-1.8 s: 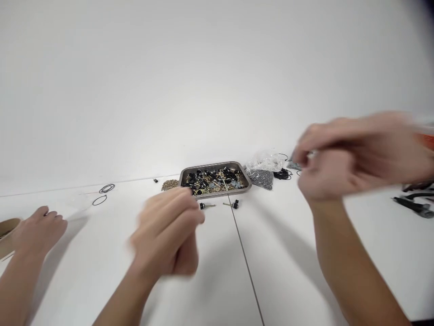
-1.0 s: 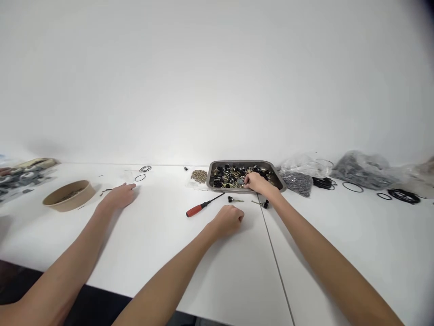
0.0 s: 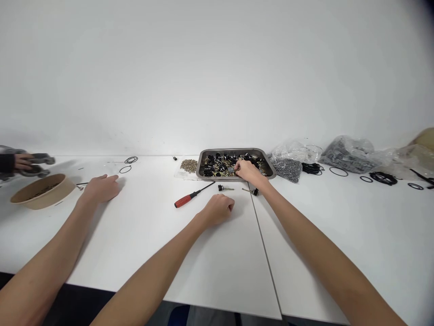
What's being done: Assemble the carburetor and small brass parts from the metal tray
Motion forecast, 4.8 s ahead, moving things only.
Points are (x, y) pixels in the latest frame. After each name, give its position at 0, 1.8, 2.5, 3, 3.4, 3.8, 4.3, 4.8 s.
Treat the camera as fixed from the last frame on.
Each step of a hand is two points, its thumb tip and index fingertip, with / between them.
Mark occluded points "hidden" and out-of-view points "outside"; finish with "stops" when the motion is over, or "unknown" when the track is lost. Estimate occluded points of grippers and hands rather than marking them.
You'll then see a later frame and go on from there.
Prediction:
small blue-gray piece: hidden (231, 171) (232, 170) (231, 170) (234, 169) (234, 168) (240, 168) hidden
left hand: (238, 204)/(236, 198) (86, 160)/(89, 175) (101, 157)/(106, 168) (190, 150)/(200, 154) (212, 205)/(212, 209) stops

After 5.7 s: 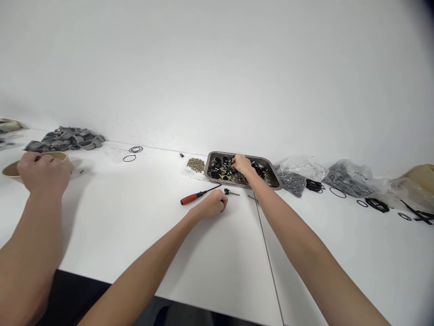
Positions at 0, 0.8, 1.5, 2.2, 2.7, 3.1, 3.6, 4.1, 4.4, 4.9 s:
left hand: (210, 198)/(209, 200) (44, 149)/(47, 163) (60, 154)/(55, 163) (231, 203)/(229, 200) (217, 207)/(221, 211) (218, 208)/(221, 212) (220, 210)/(224, 215) (219, 211)/(226, 216) (219, 210)/(226, 216) (225, 202)/(224, 204)
right hand: (232, 167)/(231, 165) (233, 168)/(234, 168) (242, 210)/(245, 208) (244, 202)/(238, 201) (240, 204)/(239, 203) (239, 204)/(238, 206) (259, 177)/(256, 179) (257, 179)/(254, 172) (260, 176)/(255, 169) (257, 173)/(257, 169)

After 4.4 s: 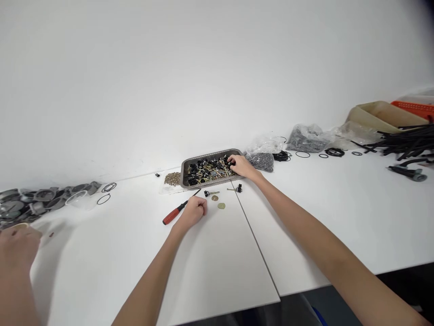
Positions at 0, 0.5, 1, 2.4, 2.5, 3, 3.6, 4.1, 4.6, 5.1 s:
black-capped part with metal stem: hidden hidden hidden hidden hidden (205, 179) (209, 198) (208, 201) (208, 205) (208, 205)
left hand: (203, 215)/(210, 218) (205, 204)/(204, 208) (205, 191)/(199, 184) (212, 197)/(209, 194) (212, 198)/(210, 193) (214, 198)/(207, 189) (212, 195)/(202, 189) (210, 196)/(207, 194) (209, 200)/(206, 200) (209, 201)/(206, 200)
right hand: (233, 167)/(227, 162) (229, 165)/(229, 162) (194, 193)/(200, 192) (227, 173)/(226, 174) (228, 171)/(226, 170) (208, 176)/(204, 173) (207, 188)/(203, 189) (225, 183)/(225, 186) (235, 183)/(234, 186) (234, 185)/(233, 188)

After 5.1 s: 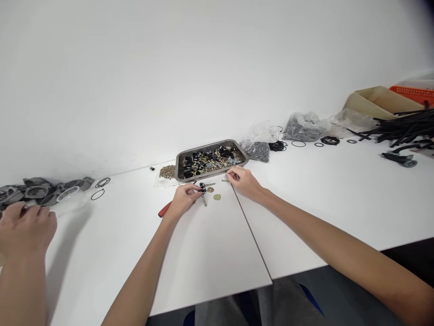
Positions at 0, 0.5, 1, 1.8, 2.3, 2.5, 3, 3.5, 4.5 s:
brass disc: hidden hidden hidden hidden (198, 173) (198, 173) (199, 172) (200, 172) (220, 189)
right hand: (229, 175)/(228, 179) (226, 179)/(226, 182) (209, 169)/(204, 171) (197, 173)/(193, 172) (199, 169)/(196, 164) (204, 164)/(198, 161) (202, 173)/(198, 172) (200, 173)/(198, 173) (221, 181)/(221, 184)

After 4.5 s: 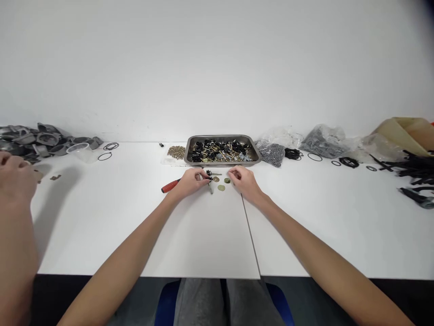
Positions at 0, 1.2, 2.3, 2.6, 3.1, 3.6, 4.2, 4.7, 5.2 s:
black-capped part with brass stem: hidden (242, 173) (236, 181) stops
left hand: (210, 180)/(208, 179) (211, 180)/(209, 179) (212, 179)/(209, 177) (211, 177)/(210, 176) (213, 182)/(210, 179) (211, 175)/(209, 177) (209, 171)/(207, 169) (72, 151)/(96, 163) (109, 151)/(123, 161)
right hand: (230, 173)/(229, 176) (241, 176)/(238, 173) (240, 181)/(234, 175) (239, 173)/(237, 170) (234, 182)/(234, 178) (235, 171)/(235, 173) stops

